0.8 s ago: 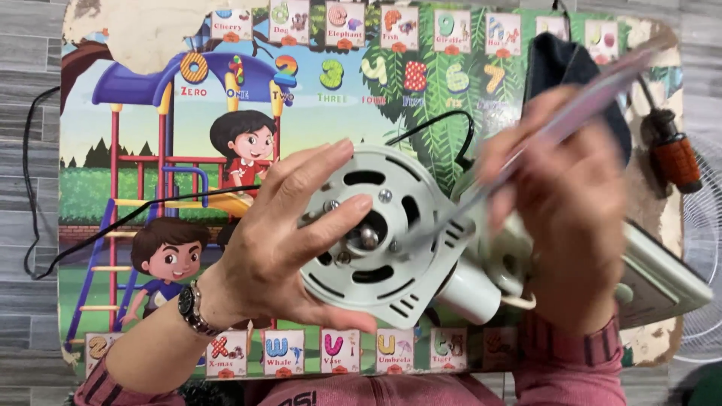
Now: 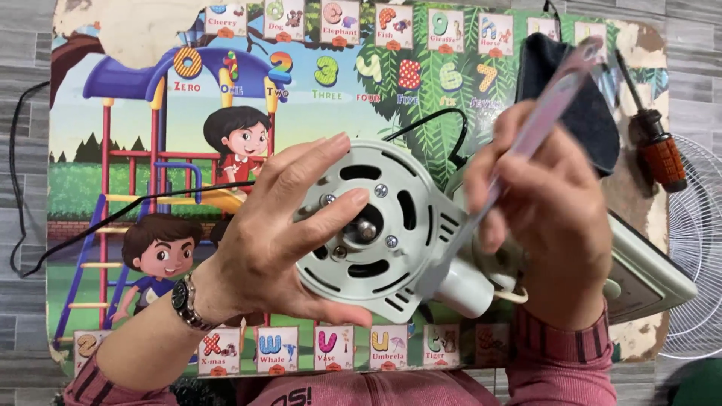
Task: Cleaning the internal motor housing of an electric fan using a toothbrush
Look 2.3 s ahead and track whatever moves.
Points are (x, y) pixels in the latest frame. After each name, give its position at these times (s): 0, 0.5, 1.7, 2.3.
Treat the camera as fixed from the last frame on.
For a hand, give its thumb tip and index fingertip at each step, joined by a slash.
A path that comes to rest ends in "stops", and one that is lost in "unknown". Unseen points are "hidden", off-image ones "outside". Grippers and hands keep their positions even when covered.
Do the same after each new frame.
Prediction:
pink and grey toothbrush: (513, 161) (518, 164) (523, 175) (532, 163)
right hand: (521, 153)/(518, 137) (526, 151)/(523, 138) (507, 182)/(523, 154) (535, 148)/(564, 141)

